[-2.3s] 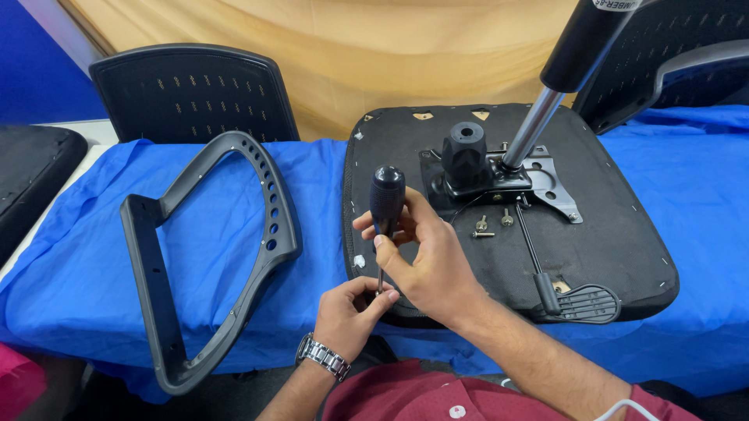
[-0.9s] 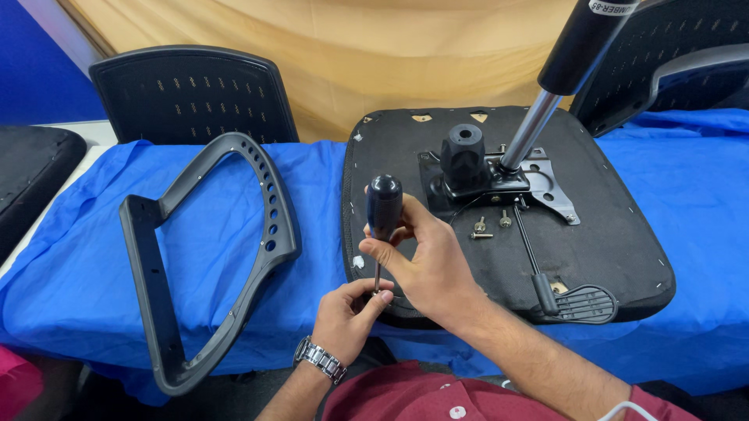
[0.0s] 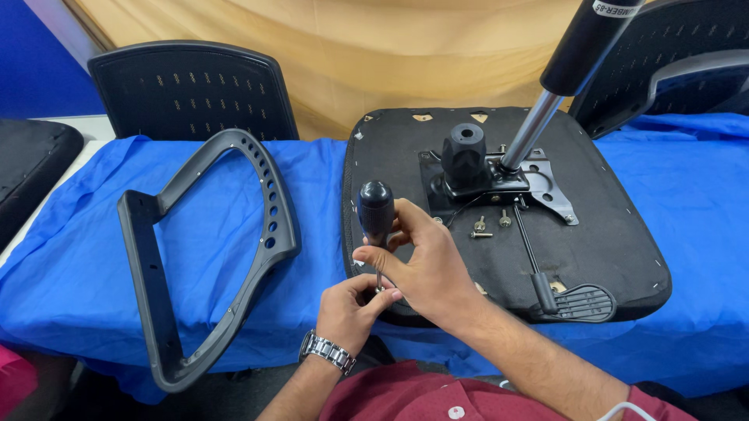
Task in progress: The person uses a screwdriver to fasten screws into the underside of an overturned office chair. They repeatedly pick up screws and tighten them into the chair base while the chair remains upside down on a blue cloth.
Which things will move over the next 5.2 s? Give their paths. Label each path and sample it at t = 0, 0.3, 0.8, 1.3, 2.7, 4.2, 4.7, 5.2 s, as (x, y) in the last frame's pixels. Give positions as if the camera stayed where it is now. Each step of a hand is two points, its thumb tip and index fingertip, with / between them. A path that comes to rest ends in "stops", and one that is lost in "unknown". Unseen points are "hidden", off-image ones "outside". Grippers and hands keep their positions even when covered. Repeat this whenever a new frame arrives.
black-handled screwdriver: (377, 225) (388, 216) (382, 213) (382, 214) (396, 211) (388, 216) (397, 212) (385, 210)
right hand: (355, 256)/(372, 229) (365, 238)/(370, 192) (370, 238)/(373, 203) (371, 238)/(372, 201) (376, 227)/(378, 184) (376, 239)/(374, 191) (375, 231)/(385, 180) (365, 240)/(378, 197)

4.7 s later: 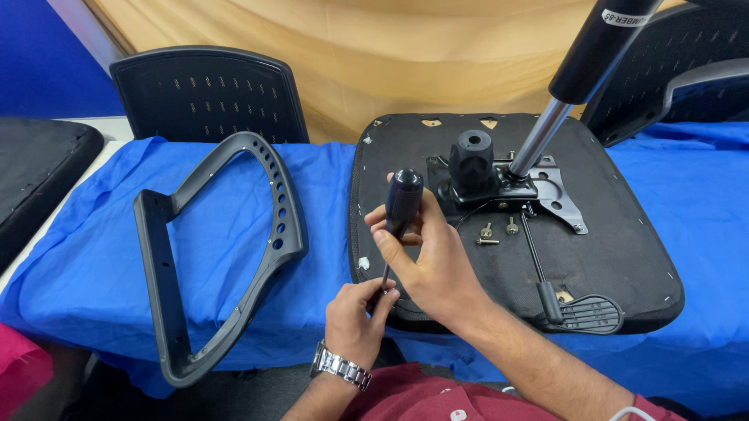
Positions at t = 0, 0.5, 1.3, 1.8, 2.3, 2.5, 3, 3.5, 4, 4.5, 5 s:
right hand: (378, 233)/(388, 184) (368, 243)/(381, 201) (376, 232)/(389, 203) (371, 240)/(382, 210) (382, 229)/(387, 201) (375, 240)/(387, 204) (368, 247)/(378, 206) (372, 244)/(389, 220) (370, 245)/(386, 227) (379, 242)/(392, 209) (378, 242)/(390, 200)

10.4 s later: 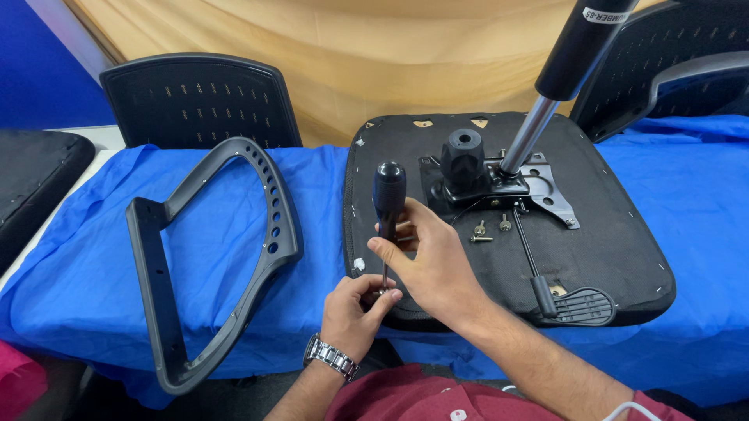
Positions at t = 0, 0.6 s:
right hand: (369, 241)/(381, 213) (377, 243)/(389, 187)

